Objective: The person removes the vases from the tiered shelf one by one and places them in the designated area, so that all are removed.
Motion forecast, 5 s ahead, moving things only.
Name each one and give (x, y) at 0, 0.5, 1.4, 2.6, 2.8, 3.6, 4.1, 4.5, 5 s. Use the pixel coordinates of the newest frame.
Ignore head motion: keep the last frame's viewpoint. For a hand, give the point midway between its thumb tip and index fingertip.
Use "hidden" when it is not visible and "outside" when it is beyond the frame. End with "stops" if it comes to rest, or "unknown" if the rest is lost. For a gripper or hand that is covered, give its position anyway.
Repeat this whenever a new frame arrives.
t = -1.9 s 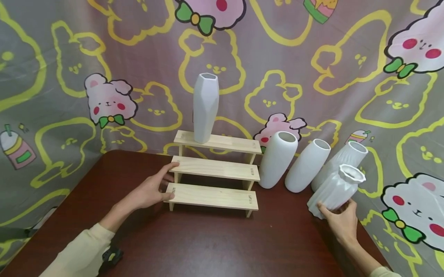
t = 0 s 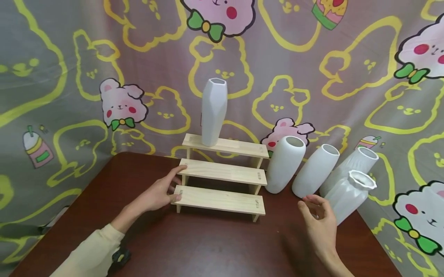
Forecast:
tall white faceted vase: (214, 112) (214, 112) (214, 112) (214, 112) (214, 111) (215, 113) (222, 116) (231, 122) (246, 134)
right hand: (304, 200) (276, 187) (254, 154) (212, 132) (210, 131) (210, 128) (216, 133) (225, 139) (239, 152)

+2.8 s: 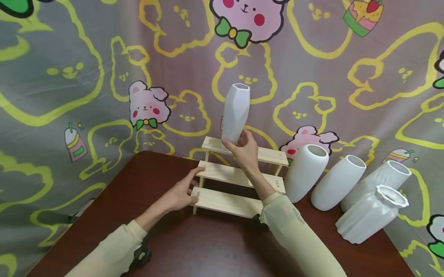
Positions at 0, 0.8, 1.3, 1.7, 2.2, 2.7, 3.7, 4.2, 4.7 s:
tall white faceted vase: (235, 115) (237, 117) (243, 120) (253, 127) (268, 140) (287, 158) (328, 186) (328, 193) (326, 197)
right hand: (230, 135) (231, 132) (237, 137) (246, 144) (259, 158) (277, 175) (317, 201) (320, 207) (320, 210)

